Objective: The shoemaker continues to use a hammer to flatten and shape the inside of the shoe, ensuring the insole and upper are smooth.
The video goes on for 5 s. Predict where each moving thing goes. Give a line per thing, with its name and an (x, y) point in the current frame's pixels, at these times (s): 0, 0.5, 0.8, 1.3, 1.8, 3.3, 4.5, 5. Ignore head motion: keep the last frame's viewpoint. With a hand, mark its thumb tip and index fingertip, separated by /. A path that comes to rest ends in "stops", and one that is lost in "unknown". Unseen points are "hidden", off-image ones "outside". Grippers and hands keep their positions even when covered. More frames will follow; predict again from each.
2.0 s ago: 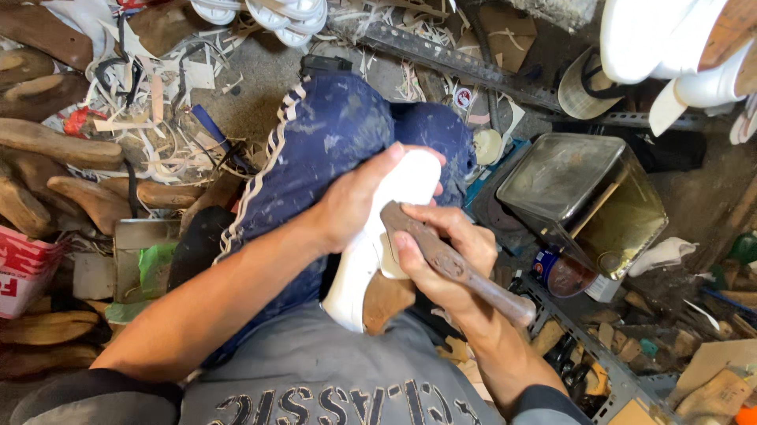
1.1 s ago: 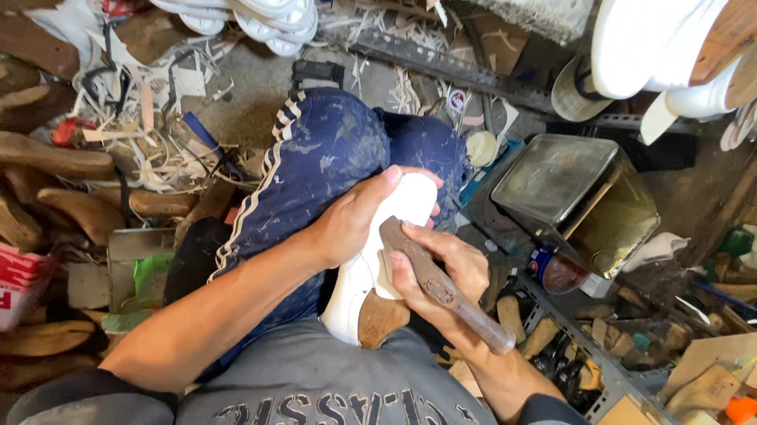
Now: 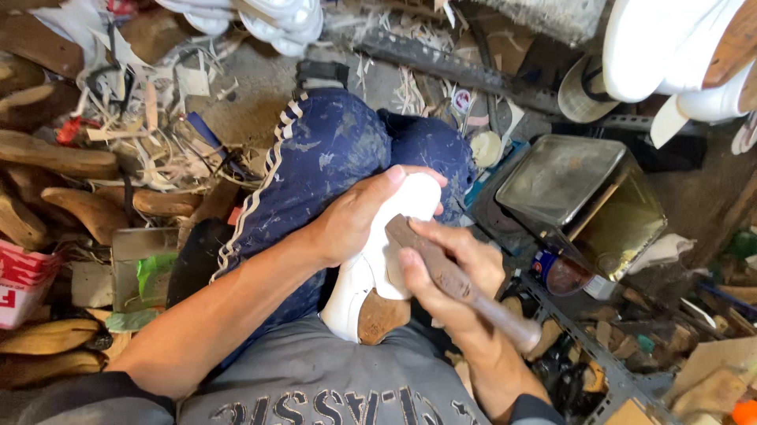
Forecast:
white shoe on a wooden last: (374, 257) (362, 306) (363, 221) (348, 209) (341, 192) (354, 198) (339, 197) (377, 217)
cobbler's hammer with wooden handle: (454, 281) (495, 262) (459, 254) (407, 257) (408, 257) (466, 276) (522, 234) (513, 248)
left hand: (404, 184)/(445, 186) (277, 272)/(375, 193) (326, 208)/(380, 195) (295, 184)/(357, 178) (300, 176)/(360, 175) (318, 182)/(372, 170) (312, 235)/(349, 182) (398, 267)/(391, 211)
right hand: (403, 253)/(412, 224) (502, 253)/(490, 269) (444, 291)/(451, 287) (396, 295)/(410, 279) (399, 294)/(412, 282) (443, 301)/(441, 293) (524, 264)/(499, 262) (508, 275)/(500, 265)

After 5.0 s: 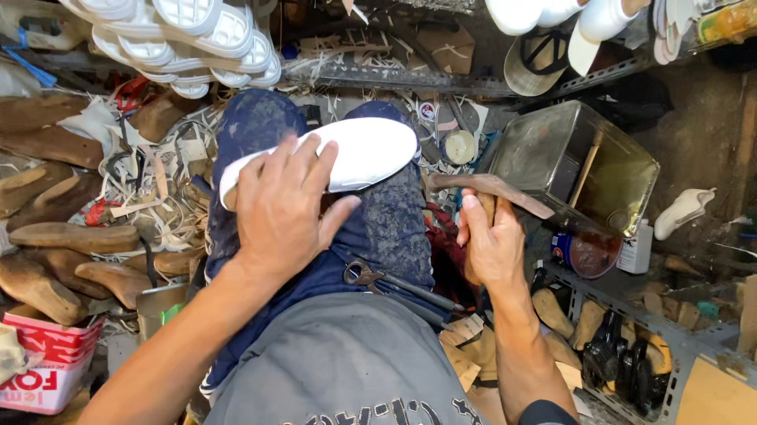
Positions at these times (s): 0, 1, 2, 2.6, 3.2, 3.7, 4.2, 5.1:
white shoe on a wooden last: (325, 159) (323, 160) (330, 159) (337, 159) (304, 168) stops
cobbler's hammer with wooden handle: (485, 195) (526, 83) (514, 151) (545, 84) outside outside stops
left hand: (359, 205)/(334, 149) (352, 199)/(337, 163) (356, 192)/(339, 147) (365, 206)/(350, 168) (271, 184)/(302, 149) (243, 156)/(318, 139) (239, 155)/(317, 136) (242, 156)/(322, 141)
right hand: (472, 204)/(467, 202) (475, 105)/(465, 127) (487, 156)/(474, 156) (510, 94)/(489, 112) outside (363, 137)/(365, 123) (362, 131)/(363, 120) (361, 129)/(362, 119)

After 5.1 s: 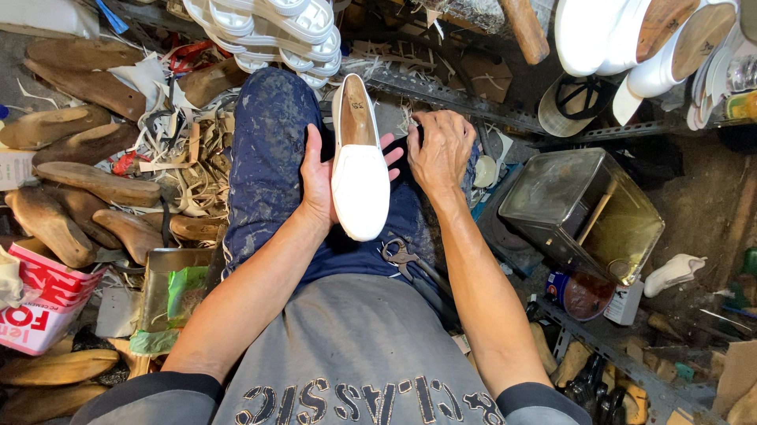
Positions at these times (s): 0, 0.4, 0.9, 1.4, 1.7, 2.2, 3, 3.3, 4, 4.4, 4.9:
white shoe on a wooden last: (358, 159) (357, 158) (361, 163) (404, 203) (424, 192) (424, 188) (426, 194) stops
metal pincers: (412, 264) (412, 264) (411, 266) (458, 239) (475, 211) (471, 209) (482, 216) (474, 218) (479, 218) (462, 237) (472, 223)
left hand: (307, 134)/(378, 136) (308, 132)/(378, 137) (328, 137)/(386, 131) (418, 214)/(414, 149) (442, 197)/(450, 150) (428, 195)/(438, 156) (437, 200)/(447, 171) (434, 199)/(445, 169) (437, 206)/(446, 174) (434, 207)/(443, 172) (434, 207)/(450, 181)
right hand: (413, 132)/(416, 124) (413, 132)/(415, 125) (425, 279)/(437, 278) (446, 261)/(435, 268) (488, 243)/(486, 212) (503, 247)/(496, 211) (516, 241)/(489, 221) (510, 249)/(481, 221) (521, 238)/(494, 210) (487, 272)/(480, 241) (505, 253)/(486, 221)

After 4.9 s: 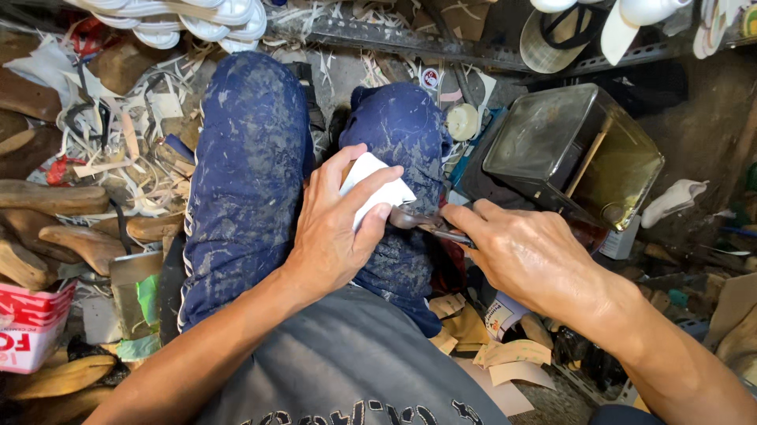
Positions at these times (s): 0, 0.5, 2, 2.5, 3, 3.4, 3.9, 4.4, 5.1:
white shoe on a wooden last: (367, 198) (368, 197) (368, 201) (354, 204) (343, 197) (342, 205) (328, 212) (323, 218) (322, 217)
cobbler's hammer with wooden handle: outside outside outside outside outside (427, 135) (530, 192) (414, 193) outside
metal pincers: (428, 224) (413, 237) (414, 232) (375, 277) stops
left hand: (380, 211)/(396, 176) (378, 207)/(392, 174) (383, 206)/(385, 169) (379, 196)/(373, 159) (366, 194)/(357, 151) (366, 197)/(356, 152) (352, 180)/(347, 124) (358, 196)/(345, 132) (333, 169)/(331, 105)
right hand: (472, 247)/(448, 212) (435, 267)/(432, 233) (429, 255)/(414, 240) (411, 253)/(400, 228) (457, 9)/outside (418, 172)/(427, 178) (486, 200)/(463, 188) (392, 190)/(389, 165) outside

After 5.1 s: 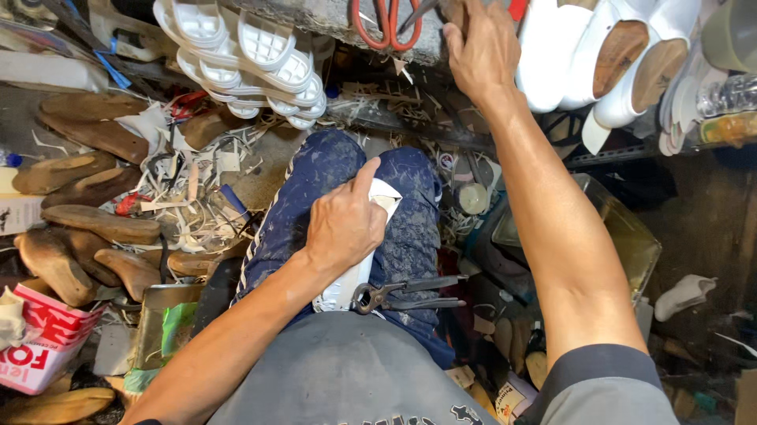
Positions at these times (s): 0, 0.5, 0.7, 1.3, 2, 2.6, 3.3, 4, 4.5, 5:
white shoe on a wooden last: (355, 248) (365, 247) (378, 243) (394, 233) (386, 232) (399, 235) (397, 235) (395, 237) (392, 236) (385, 224)
cobbler's hammer with wooden handle: (450, 12) (470, 90) (470, 90) (470, 90) (470, 90) (470, 90) (470, 90) (470, 90) (470, 90) hidden
metal pincers: (400, 295) (401, 305) (429, 312) (448, 252) (436, 271) (445, 266) (445, 259) (431, 268) (397, 301) (394, 325)
left hand: (369, 211)/(374, 164) (383, 240)/(396, 191) (395, 247)/(402, 193) (405, 243)/(419, 205) (395, 233)/(403, 203) (403, 244)/(415, 208) (403, 246)/(414, 214) (404, 242)/(409, 212) (409, 240)/(405, 210) (400, 230)/(389, 196)
right hand: (446, 28)/outside (414, 317)/(421, 303) (443, 318)/(420, 315) (486, 280)/(471, 248) (448, 291)/(432, 272) (464, 286)/(452, 261) (483, 280)/(461, 258) (447, 282)/(446, 282) (418, 317)/(416, 315) unknown

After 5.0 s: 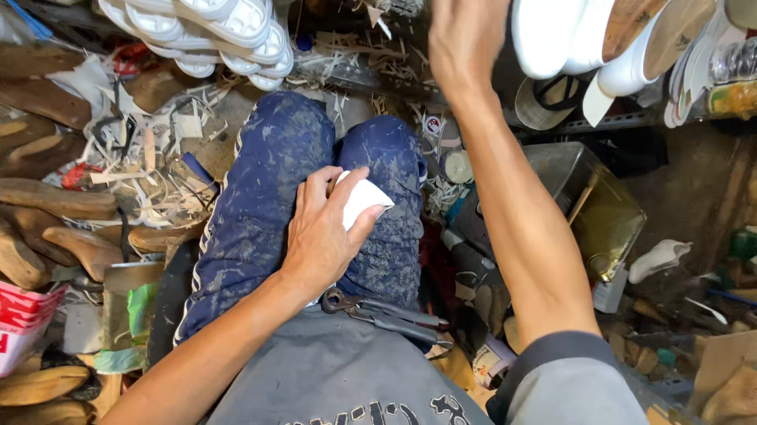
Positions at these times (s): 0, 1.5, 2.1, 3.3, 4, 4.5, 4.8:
white shoe on a wooden last: (358, 210) (328, 247) (322, 248) (318, 234) (338, 259) (324, 291) (268, 226)
cobbler's hammer with wooden handle: hidden (381, 239) (395, 217) outside outside stops
metal pincers: (376, 314) (376, 314) (376, 314) (376, 314) (376, 314) (388, 315) (387, 283)
left hand: (375, 218)/(362, 178) (367, 212)/(359, 157) (362, 211)/(359, 155) (360, 173)/(356, 177) (342, 300)/(338, 218) (335, 335)/(249, 279) (283, 256)/(264, 202)

